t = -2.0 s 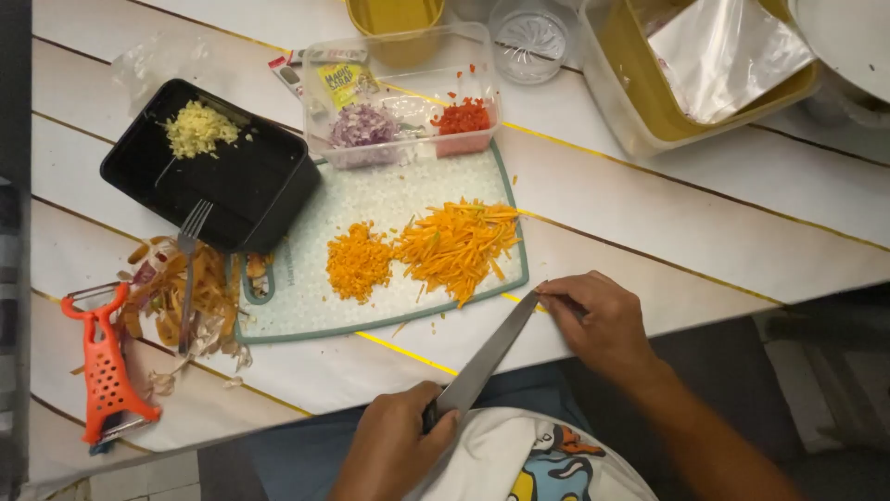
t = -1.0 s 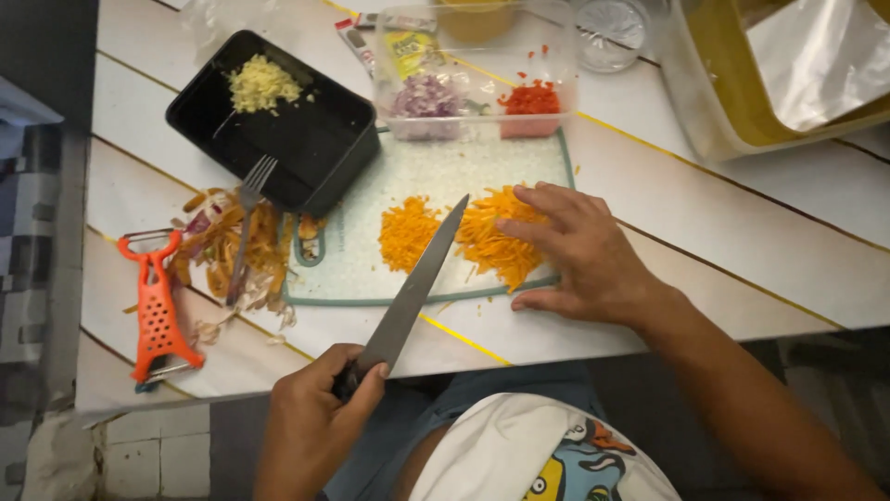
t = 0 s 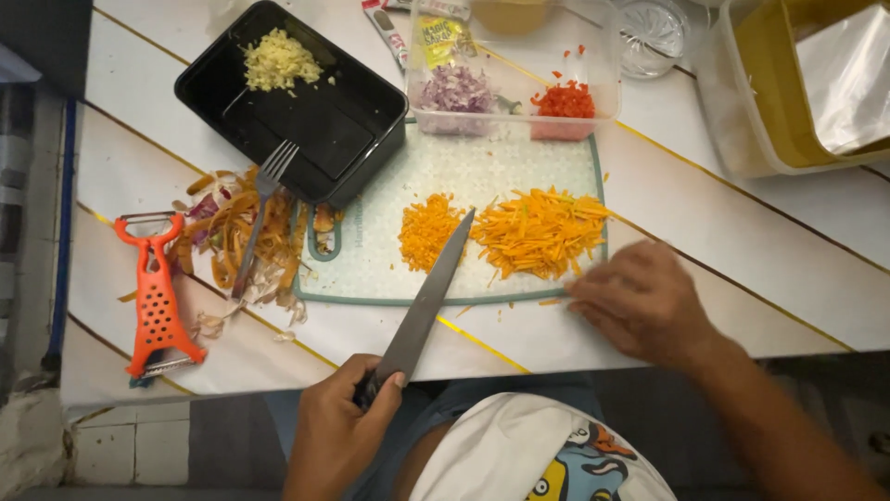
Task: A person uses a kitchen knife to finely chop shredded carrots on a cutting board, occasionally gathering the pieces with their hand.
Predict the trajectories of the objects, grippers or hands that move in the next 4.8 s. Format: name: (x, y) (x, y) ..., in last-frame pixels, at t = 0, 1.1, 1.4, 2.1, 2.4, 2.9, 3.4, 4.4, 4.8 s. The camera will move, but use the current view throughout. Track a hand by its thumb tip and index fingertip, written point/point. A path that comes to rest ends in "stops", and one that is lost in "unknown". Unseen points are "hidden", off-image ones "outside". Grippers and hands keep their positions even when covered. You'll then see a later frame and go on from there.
kitchen knife with black handle: (416, 323) (412, 343) (409, 332) (412, 331) (426, 325) (429, 318) (431, 319) (423, 324) (411, 329)
bunch of shredded carrot strips: (540, 232) (540, 232) (540, 232) (537, 236) (536, 237) (539, 228) (540, 226) (518, 238) (516, 236)
left hand: (397, 380)/(392, 385) (391, 393)/(380, 403) (392, 378)/(376, 385) (391, 382)/(378, 384) (401, 372)/(390, 380) (403, 368)/(392, 367) (406, 366)/(389, 379) (397, 379)/(384, 379) (390, 382)/(377, 396)
right hand: (572, 302)/(572, 294) (553, 315)/(560, 315) (555, 323)/(560, 318) (532, 301)/(557, 221) (519, 283)/(533, 205) (542, 276)/(541, 189) (551, 258)/(552, 183) (488, 293)/(476, 211) (479, 245)/(483, 224)

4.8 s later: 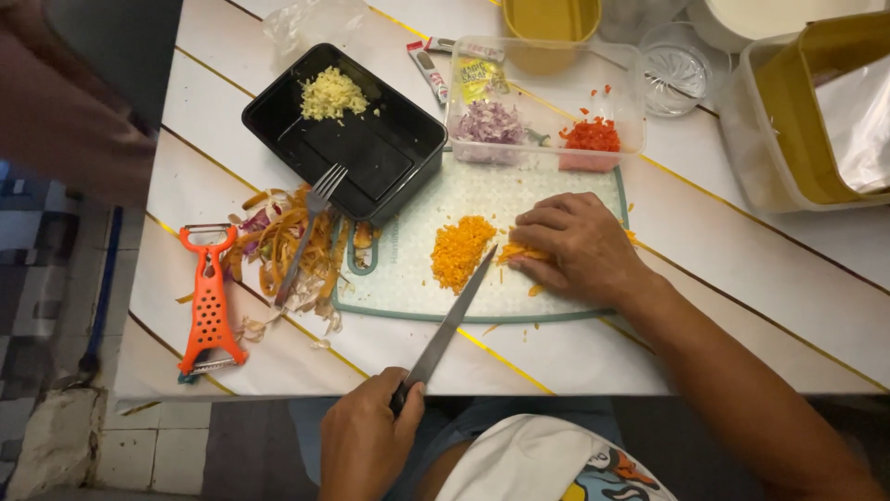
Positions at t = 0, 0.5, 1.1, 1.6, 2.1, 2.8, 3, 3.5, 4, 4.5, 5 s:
kitchen knife with black handle: (439, 338) (446, 341) (463, 322) (460, 324) (481, 314) (490, 311) (498, 304) (505, 284) (508, 295) (504, 286) (512, 296)
bunch of shredded carrot strips: (542, 253) (535, 251) (547, 247) (541, 248) (554, 250) (564, 249) stops
left hand: (418, 388)/(405, 400) (433, 393)/(417, 401) (456, 382)/(442, 384) (458, 384)/(442, 390) (478, 373)/(471, 374) (482, 381)/(486, 360) (491, 374)/(492, 357) (493, 355)/(497, 338) (498, 373)/(499, 351) (493, 356)/(497, 337) (504, 369)/(503, 353)
right hand: (508, 259)/(512, 241) (513, 260)/(509, 245) (524, 277)/(519, 224) (517, 267)/(512, 232) (510, 257)/(511, 251) (514, 256)/(519, 258) (518, 257)/(523, 256) (514, 254)/(519, 255) (526, 256)/(523, 258) (530, 255)/(527, 258) (534, 257)/(531, 260)

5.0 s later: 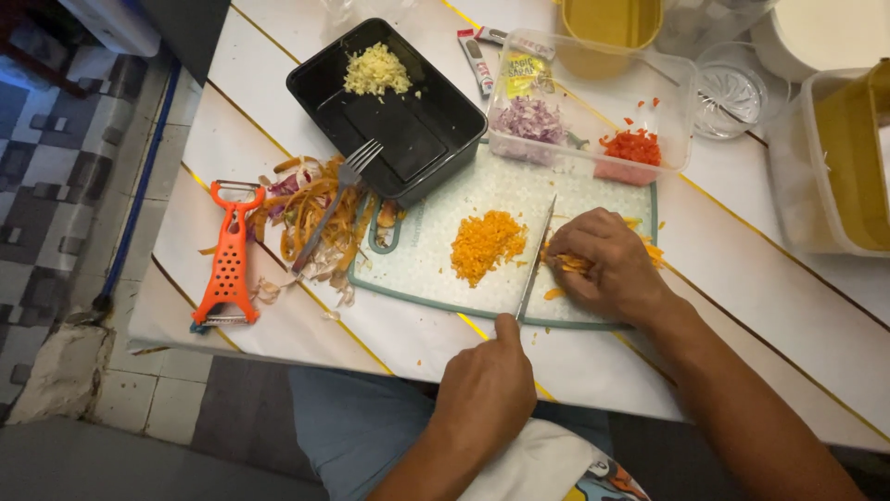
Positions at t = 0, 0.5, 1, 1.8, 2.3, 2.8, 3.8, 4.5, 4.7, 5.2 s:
kitchen knife with black handle: (526, 294) (522, 283) (530, 284) (495, 292) (449, 279) (436, 268) (430, 255) stops
bunch of shredded carrot strips: (587, 257) (588, 257) (588, 257) (584, 253) (567, 264) (590, 253) (590, 253) (574, 256) (573, 263) (579, 257)
left hand: (506, 364)/(508, 348) (497, 357)/(507, 343) (510, 354)/(516, 338) (484, 348)/(476, 346) (436, 323)/(419, 325) (422, 296)/(418, 288) (412, 291)/(394, 263) (418, 376)/(415, 361) (416, 365)/(415, 370) (416, 334)/(413, 345)
right hand: (554, 257)/(550, 260) (553, 257)/(554, 259) (559, 259)/(554, 261) (560, 257)/(563, 227) (549, 247)/(547, 243) (491, 329)/(496, 329) (528, 322)/(512, 321) (555, 264)/(552, 266) (584, 257)/(558, 251) (532, 279)/(550, 231)

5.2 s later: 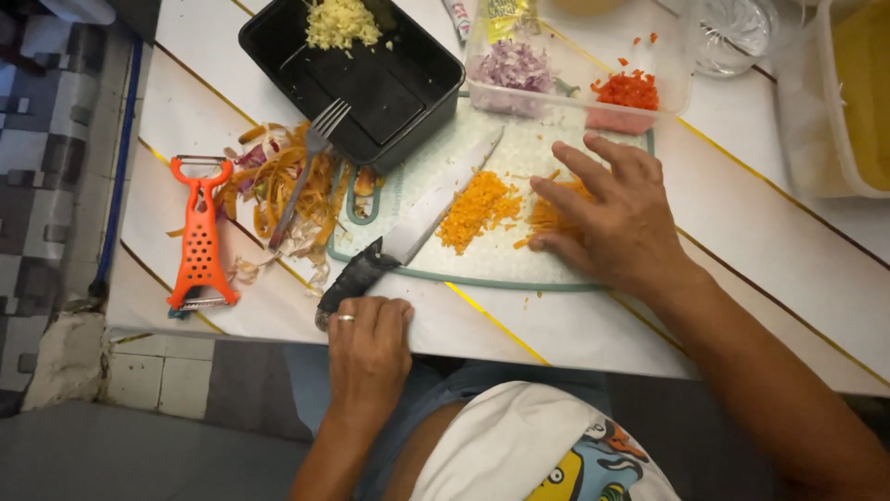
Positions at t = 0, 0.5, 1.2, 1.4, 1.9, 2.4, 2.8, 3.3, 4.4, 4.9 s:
kitchen knife with black handle: (414, 230) (414, 230) (414, 230) (414, 230) (421, 223) (428, 225) (422, 233) (433, 239) (453, 263) (460, 263)
bunch of shredded carrot strips: (573, 214) (594, 200) (572, 206) (568, 213) (579, 213) (569, 210) stops
left hand: (403, 305)/(401, 316) (435, 242)/(468, 212) (373, 276)/(366, 239) (385, 285)/(367, 246) (390, 273)/(374, 235) (396, 286)/(389, 245) (401, 296)/(383, 267) (418, 304)/(394, 284) (449, 327)/(436, 313) (461, 333)/(441, 324)
right hand: (523, 240)/(540, 187) (552, 281)/(537, 289) (538, 235)/(533, 221) (535, 250)/(532, 204) (562, 241)/(567, 184) (544, 202)/(540, 184) (536, 254)/(536, 178) (535, 231)/(535, 185) (511, 250)/(523, 188) (527, 228)/(525, 188)

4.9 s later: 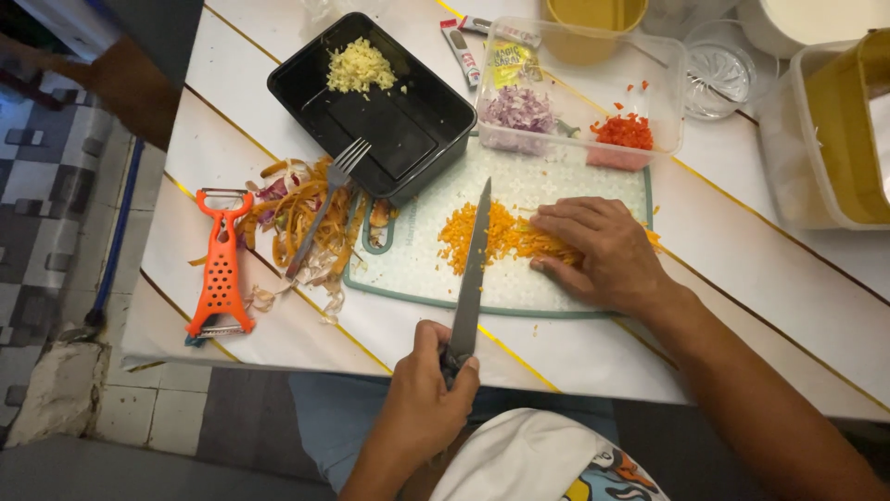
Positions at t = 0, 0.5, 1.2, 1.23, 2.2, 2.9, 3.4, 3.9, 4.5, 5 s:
kitchen knife with black handle: (470, 294) (493, 291) (512, 292) (512, 292) (515, 275) (518, 275) (515, 286) (511, 279) (517, 282) (520, 274)
bunch of shredded carrot strips: (567, 242) (582, 238) (598, 243) (598, 243) (596, 244) (591, 247) (598, 241) stops
left hand: (473, 361)/(453, 352) (490, 356)/(475, 344) (500, 352)/(496, 340) (501, 353)/(496, 340) (501, 340)/(502, 335) (497, 341)/(502, 332) (507, 349)/(501, 347) (497, 343)/(493, 336) (507, 348)/(500, 342) (504, 340)/(504, 332)
right hand: (534, 260)/(532, 223) (530, 248)/(535, 241) (539, 242)/(540, 246) (539, 242)/(541, 246) (542, 243)/(543, 248) (528, 258)/(535, 240) (545, 252)/(549, 246) stops

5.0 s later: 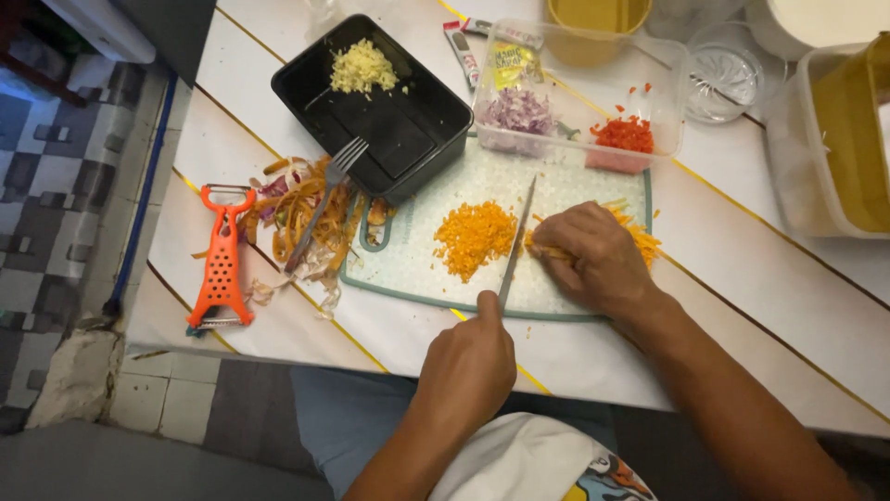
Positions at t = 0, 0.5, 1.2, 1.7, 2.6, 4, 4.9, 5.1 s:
kitchen knife with black handle: (509, 271) (516, 276) (518, 278) (519, 278) (485, 270) (499, 281) (508, 275) (508, 279)
bunch of shredded carrot strips: (590, 245) (590, 242) (587, 242) (586, 245) (582, 245) (587, 240) (572, 249) (570, 246)
left hand: (491, 337)/(492, 329) (490, 353)/(498, 329) (503, 341)/(501, 329) (507, 340)/(502, 328) (480, 324)/(472, 315) (486, 347)/(481, 335) stops
right hand: (536, 243)/(536, 246) (539, 240)/(543, 244) (544, 243)/(539, 241) (548, 246)/(539, 235) (539, 252)/(545, 228) (525, 235)/(527, 241) (544, 275)/(546, 218) (543, 269)/(544, 225)

